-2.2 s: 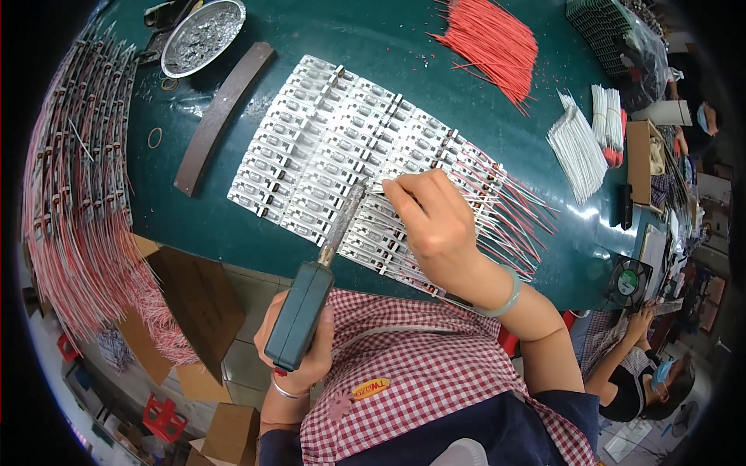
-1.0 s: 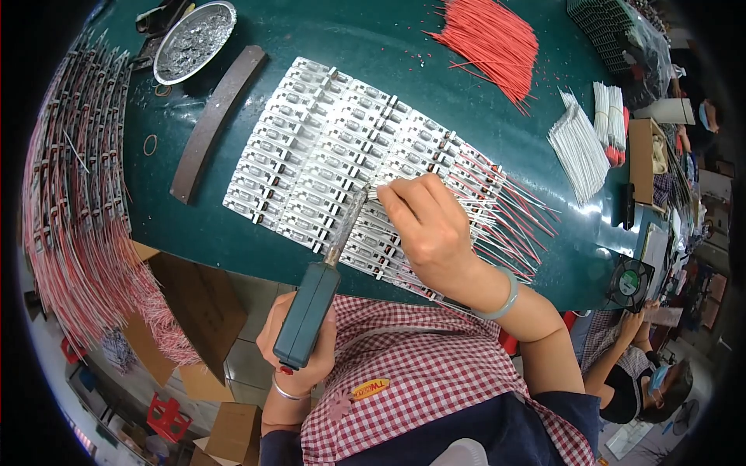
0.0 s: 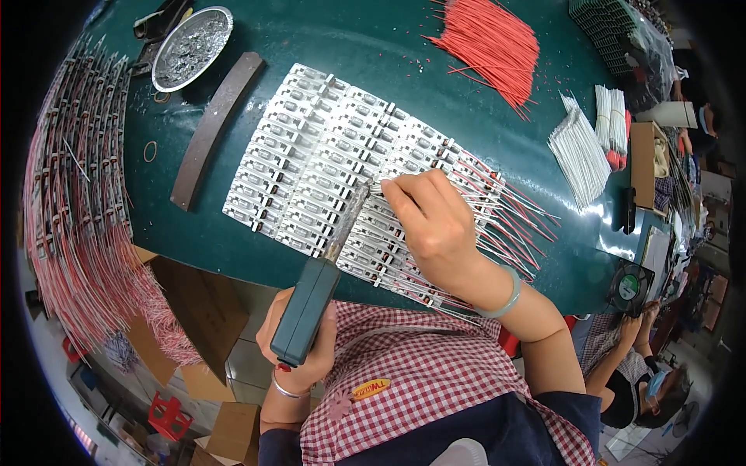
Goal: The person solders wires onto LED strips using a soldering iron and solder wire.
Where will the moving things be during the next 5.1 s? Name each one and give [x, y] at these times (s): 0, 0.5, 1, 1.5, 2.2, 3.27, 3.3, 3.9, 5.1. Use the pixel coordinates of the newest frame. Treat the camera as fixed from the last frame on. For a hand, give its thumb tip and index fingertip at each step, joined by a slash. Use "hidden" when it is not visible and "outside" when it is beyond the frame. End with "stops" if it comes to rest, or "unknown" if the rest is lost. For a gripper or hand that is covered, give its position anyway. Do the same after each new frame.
dark green soldering gun: [315, 289] [303, 298] [313, 285] [319, 283] [312, 275] [309, 266] [310, 265] [328, 258] [331, 248]
small bunch of white wires: [429, 196] [429, 196] [434, 187] [430, 187] [437, 178] [445, 168] [445, 168] [441, 167] [446, 162]
left hand: [325, 308]/[316, 294] [321, 313]/[310, 298] [326, 306]/[313, 290] [328, 305]/[321, 294] [325, 298]/[313, 281] [326, 290]/[311, 270] [327, 289]/[313, 269] [336, 282]/[330, 272] [339, 278]/[331, 265]
right hand: [402, 214]/[393, 183] [403, 215]/[391, 183] [407, 206]/[399, 174] [402, 210]/[393, 175] [409, 197]/[403, 166] [414, 192]/[408, 158] [415, 190]/[409, 157] [409, 188]/[403, 158] [413, 182]/[408, 148]

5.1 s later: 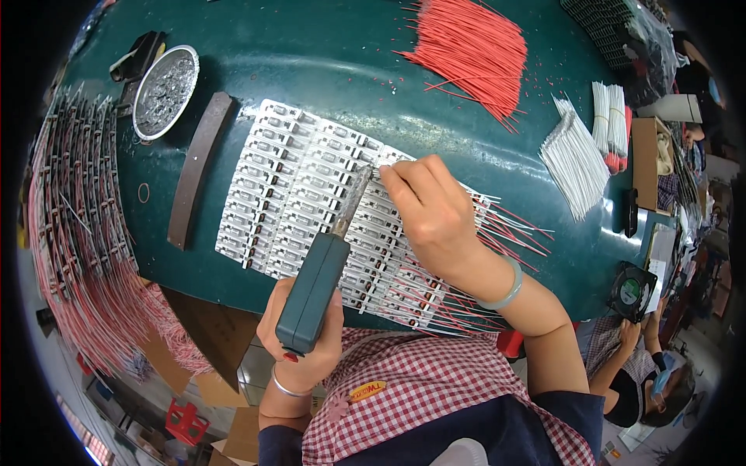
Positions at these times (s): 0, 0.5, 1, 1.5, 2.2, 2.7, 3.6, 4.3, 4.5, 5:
dark green soldering gun: [323, 270] [314, 275] [302, 278] [306, 269] [308, 262] [95, 225] [109, 284] [163, 256] [164, 258] [180, 249]
small bunch of white wires: [430, 181] [429, 180] [431, 180] [439, 171] [433, 173] [462, 168] hidden hidden hidden hidden
small bunch of red wires: hidden hidden hidden hidden hidden hidden [457, 65] [491, 59] [461, 76] [453, 100]
left hand: [332, 297]/[323, 288] [326, 298]/[315, 285] [321, 300]/[308, 287] [325, 292]/[309, 273] [323, 287]/[310, 274] [121, 235]/[112, 234] [155, 312]/[123, 272] [211, 293]/[168, 252] [212, 296]/[169, 254] [223, 290]/[181, 240]
right hand: [399, 202]/[391, 170] [398, 202]/[390, 168] [399, 203]/[391, 169] [404, 190]/[398, 158] [401, 188]/[395, 159] [425, 179]/[417, 156] [446, 81]/[437, 58] [475, 61]/[460, 47] [446, 93]/[442, 89] [421, 120]/[425, 114]

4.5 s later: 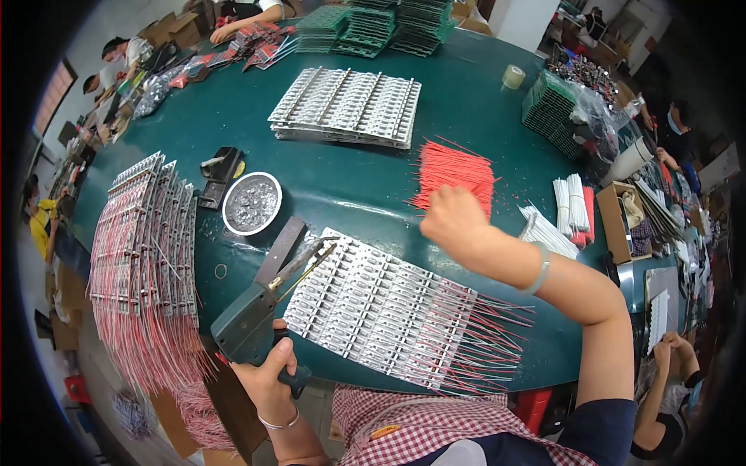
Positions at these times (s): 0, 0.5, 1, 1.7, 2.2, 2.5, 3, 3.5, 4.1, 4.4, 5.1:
dark green soldering gun: [254, 310] [268, 307] [290, 303] [351, 319] [359, 320] [358, 320] [344, 330] [349, 332] [351, 332] [344, 336] [279, 340]
small bunch of red wires: [452, 207] [450, 225] [457, 242] [445, 272] [444, 271] [444, 272] [447, 271] [440, 277] stops
left hand: [287, 341]/[255, 309] [297, 337]/[267, 303] [318, 329]/[291, 297] [367, 341]/[353, 333] [368, 339]/[359, 331] [369, 340]/[360, 332] [362, 355]/[343, 329] [363, 349]/[352, 338] [366, 351]/[357, 341] [362, 354]/[347, 341] [308, 350]/[284, 340]
right hand: [443, 221]/[440, 218] [429, 242]/[431, 238] [430, 250]/[420, 243] [424, 280]/[411, 263] [421, 281]/[411, 261] [421, 282]/[411, 263] [426, 280]/[415, 263] [416, 286]/[411, 269] stops

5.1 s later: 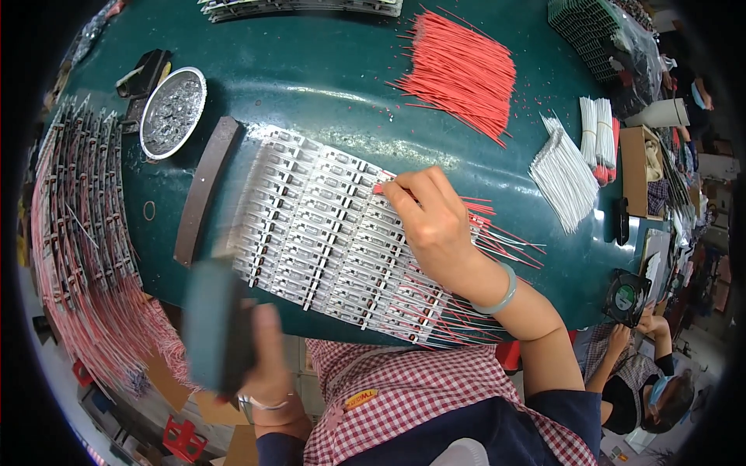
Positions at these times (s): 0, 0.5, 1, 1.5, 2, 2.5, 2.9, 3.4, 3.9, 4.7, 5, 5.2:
dark green soldering gun: [220, 303] [208, 291] [310, 293] [314, 288] [294, 305] [310, 300] [310, 301] [296, 315] [309, 311] [295, 323] [303, 320] [308, 320]
small bunch of red wires: [435, 202] [437, 206] [426, 213] [425, 213] [430, 217] [422, 222] [422, 223] [421, 232] [417, 234] [413, 244] stops
left hand: [257, 309]/[227, 300] [250, 312]/[211, 277] [330, 315]/[313, 295] [328, 311]/[317, 302] [321, 322]/[303, 310] [326, 321]/[312, 310] [324, 325]/[312, 315] [318, 333]/[300, 318] [323, 332]/[310, 321] [316, 340]/[297, 325] [319, 342]/[304, 328] [320, 340]/[308, 329]
right hand: [396, 205]/[391, 186] [402, 217]/[396, 192] [394, 222]/[386, 199] [390, 218]/[385, 198] [394, 222]/[389, 200] [388, 231]/[383, 210] [388, 229]/[382, 211] [385, 239]/[380, 219] [385, 240]/[376, 220] [381, 252]/[373, 230] stops

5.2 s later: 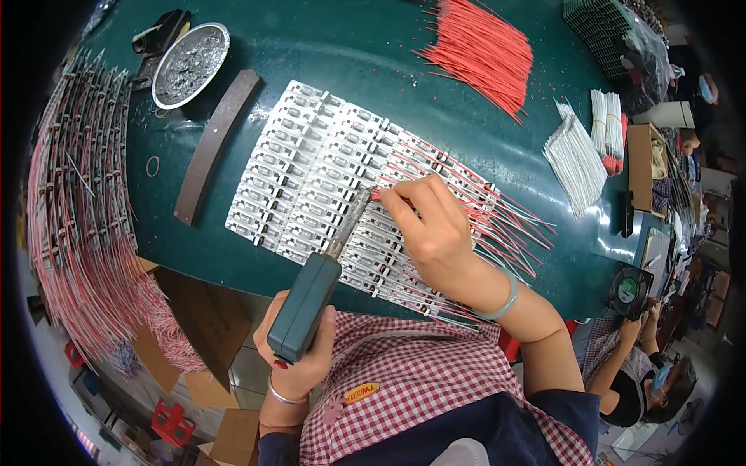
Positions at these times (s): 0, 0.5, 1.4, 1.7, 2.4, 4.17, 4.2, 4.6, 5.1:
dark green soldering gun: [314, 288] [308, 290] [298, 301] [309, 299] [297, 307] [300, 314] [301, 314] [307, 310] [291, 325]
small bunch of red wires: [429, 209] [429, 208] [430, 218] [425, 219] [424, 219] [417, 239] stops
left hand: [326, 310]/[313, 297] [322, 312]/[311, 303] [317, 319]/[303, 302] [320, 319]/[309, 305] [316, 324]/[302, 307] [315, 335]/[302, 320] [315, 336]/[303, 321] [318, 334]/[308, 325] [311, 340]/[298, 326]
right hand: [400, 214]/[388, 191] [399, 216]/[389, 192] [396, 224]/[390, 203] [392, 222]/[387, 202] [391, 225]/[386, 203] [391, 242]/[373, 222] [391, 241]/[373, 221] [382, 243]/[374, 220] [383, 243]/[375, 222]

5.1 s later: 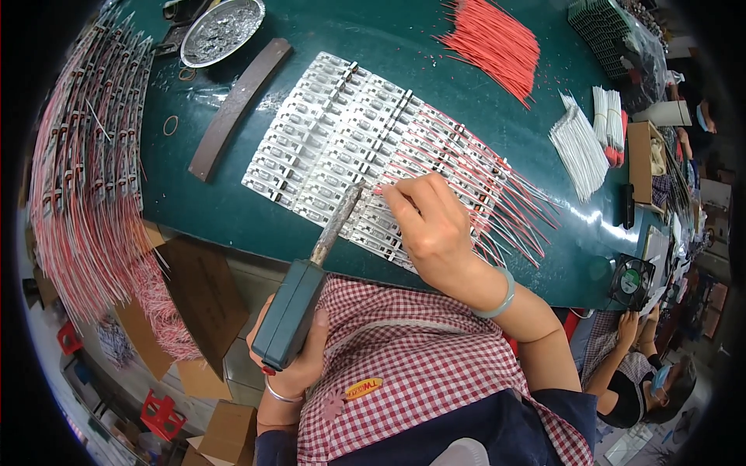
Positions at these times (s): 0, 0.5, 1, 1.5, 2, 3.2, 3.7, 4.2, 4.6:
dark green soldering gun: [298, 294] [310, 294] [307, 293] [298, 301] [309, 299] [305, 307] [283, 314] [268, 289] [278, 275]
small bunch of red wires: [431, 206] [425, 217] [424, 217] [423, 225] [420, 224] [414, 231] [419, 232] hidden hidden
left hand: [318, 311]/[305, 295] [321, 317]/[313, 306] [321, 314]/[312, 303] [315, 321]/[302, 307] [320, 322]/[311, 312] [317, 331]/[308, 320] [311, 332]/[294, 314] [292, 307]/[272, 290] [299, 298]/[278, 280]
right hand: [398, 212]/[392, 188] [402, 223]/[381, 200] [395, 225]/[386, 199] [398, 228]/[379, 209] [389, 234]/[379, 209] [384, 241]/[374, 216] [388, 242]/[377, 217] [479, 63]/[478, 53] [479, 58]/[476, 53]

